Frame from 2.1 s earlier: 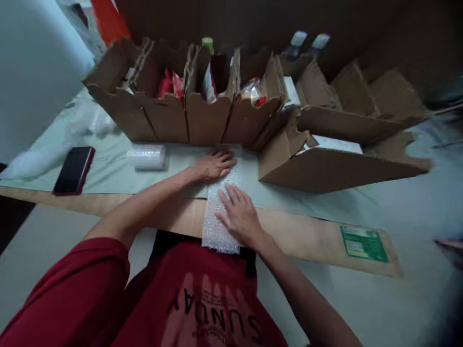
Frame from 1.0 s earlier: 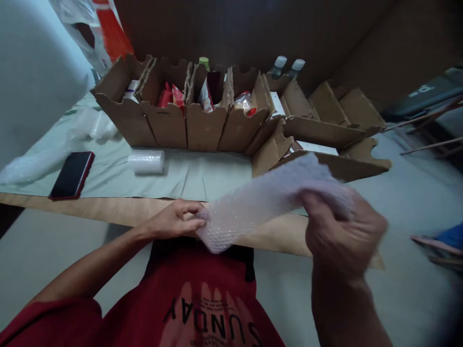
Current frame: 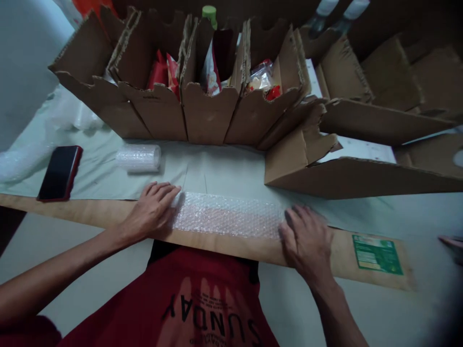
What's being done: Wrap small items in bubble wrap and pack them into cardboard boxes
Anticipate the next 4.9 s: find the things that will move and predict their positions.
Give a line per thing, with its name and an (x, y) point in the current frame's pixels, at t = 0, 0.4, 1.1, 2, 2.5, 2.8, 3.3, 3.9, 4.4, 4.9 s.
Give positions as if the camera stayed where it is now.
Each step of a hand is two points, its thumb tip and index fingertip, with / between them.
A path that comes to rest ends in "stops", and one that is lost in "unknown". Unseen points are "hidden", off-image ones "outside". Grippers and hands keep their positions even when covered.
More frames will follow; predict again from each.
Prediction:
bubble wrap strip: (228, 215) (232, 215) (229, 220) (220, 202) (218, 197) (219, 203) (218, 204) (222, 230) (368, 212) (431, 161)
left hand: (171, 205)/(180, 190) (175, 182)/(180, 186) (191, 266)/(221, 248) (211, 228)/(220, 220) (211, 222)/(214, 205) (208, 207)/(212, 194) (207, 203)/(209, 188) (220, 231)/(215, 219) (246, 224)/(241, 207) (242, 221)/(246, 217)
right hand: (281, 222)/(282, 205) (276, 234)/(276, 224) (246, 259)/(236, 252) (238, 229)/(227, 223) (231, 221)/(223, 213) (228, 223)/(225, 208) (221, 218)/(219, 202) (234, 248)/(233, 215) (403, 225)/(399, 211) (461, 158)/(459, 157)

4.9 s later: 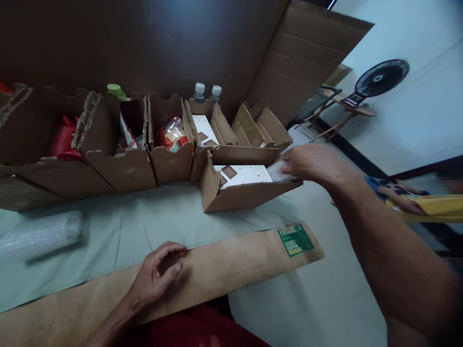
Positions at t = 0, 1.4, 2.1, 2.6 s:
bubble wrap strip: (279, 172) (272, 188) (221, 192) (221, 196)
cardboard box with white carton: (247, 179) (243, 193) (184, 196) (184, 203)
right hand: (287, 168)/(287, 167) (262, 220)/(264, 204) (214, 230)/(222, 210) (228, 228)/(230, 206)

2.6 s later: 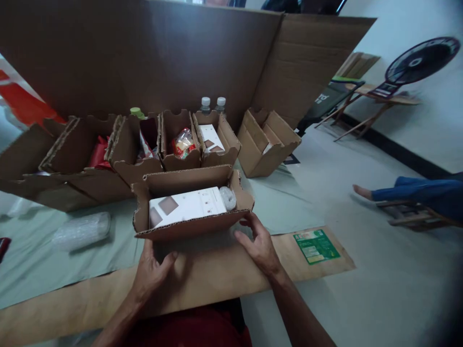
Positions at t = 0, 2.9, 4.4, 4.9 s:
bubble wrap strip: (227, 198) (252, 159) (252, 155) (244, 137)
cardboard box with white carton: (192, 205) (271, 188) (272, 182) (256, 158)
left hand: (173, 245)/(161, 223) (273, 291)/(279, 243) (249, 222)/(249, 195) (234, 190)/(232, 185)
right hand: (235, 229)/(236, 208) (278, 162)/(277, 152) unknown

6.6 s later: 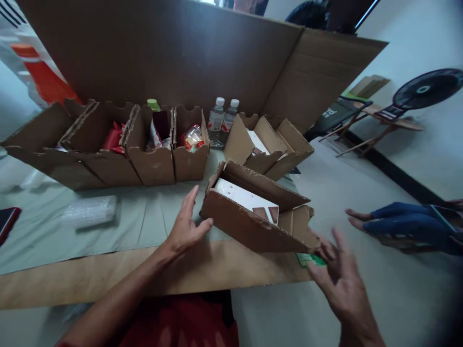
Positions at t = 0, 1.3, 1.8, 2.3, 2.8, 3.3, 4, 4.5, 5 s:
bubble wrap strip: (90, 211) (90, 211) (90, 211) (90, 211) (79, 214) (163, 240) (170, 225) (202, 226) (232, 246)
cardboard box with white carton: (255, 210) (215, 178) (226, 176) stops
left hand: (209, 219)/(200, 188) (140, 233)/(142, 213) (189, 216)/(181, 184) (149, 234)/(146, 210) (74, 261)/(65, 245) (141, 245)/(147, 228) (153, 236)/(156, 232) (157, 240)/(162, 212) (162, 258)/(155, 258)

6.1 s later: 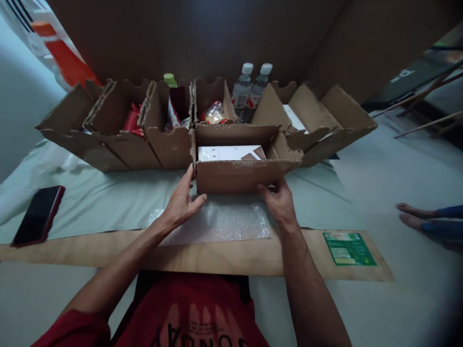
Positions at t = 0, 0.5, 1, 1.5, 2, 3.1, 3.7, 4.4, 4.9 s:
bubble wrap strip: (216, 222) (203, 224) (205, 225) (179, 235) (165, 227) (168, 219) (171, 226) (166, 220) (168, 238)
left hand: (201, 197)/(194, 165) (183, 232)/(193, 227) (155, 227)/(158, 221) (158, 181)/(171, 171) (141, 309)/(150, 253) (158, 239)/(162, 225) (158, 236)/(161, 223) (154, 231)/(153, 218) (163, 244)/(167, 230)
right hand: (260, 185)/(267, 176) (218, 234)/(213, 223) (246, 212)/(248, 211) (202, 283)/(206, 248) (189, 272)/(181, 268) (185, 242)/(179, 234) (182, 247)/(175, 235) (180, 232)/(173, 223) (175, 249)/(175, 225)

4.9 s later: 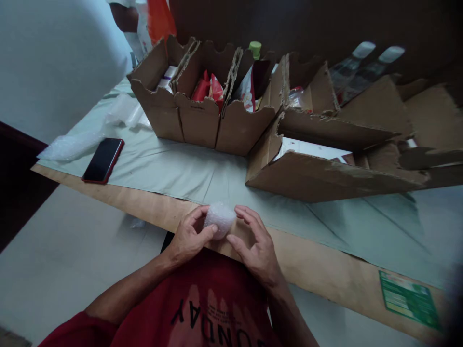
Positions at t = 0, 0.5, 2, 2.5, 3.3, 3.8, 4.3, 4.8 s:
bubble wrap strip: (220, 220) (236, 236) (380, 171) (396, 185) (316, 224) (325, 229) hidden hidden
cardboard box with white carton: (326, 160) (326, 160) (326, 160) (319, 172) (264, 193) (271, 197) (375, 195) (368, 178)
left hand: (217, 224)/(219, 211) (229, 242)/(239, 235) (244, 198)/(249, 171) (274, 201)/(264, 167) (220, 202)/(214, 179) (228, 210)/(215, 182) (310, 238)/(315, 192) (319, 227)/(320, 186)
right hand: (228, 233)/(231, 209) (251, 240)/(247, 219) outside (347, 207)/(348, 209) (296, 248)/(315, 224) (294, 247)/(339, 205) (330, 234)/(424, 241) (339, 227)/(409, 225)

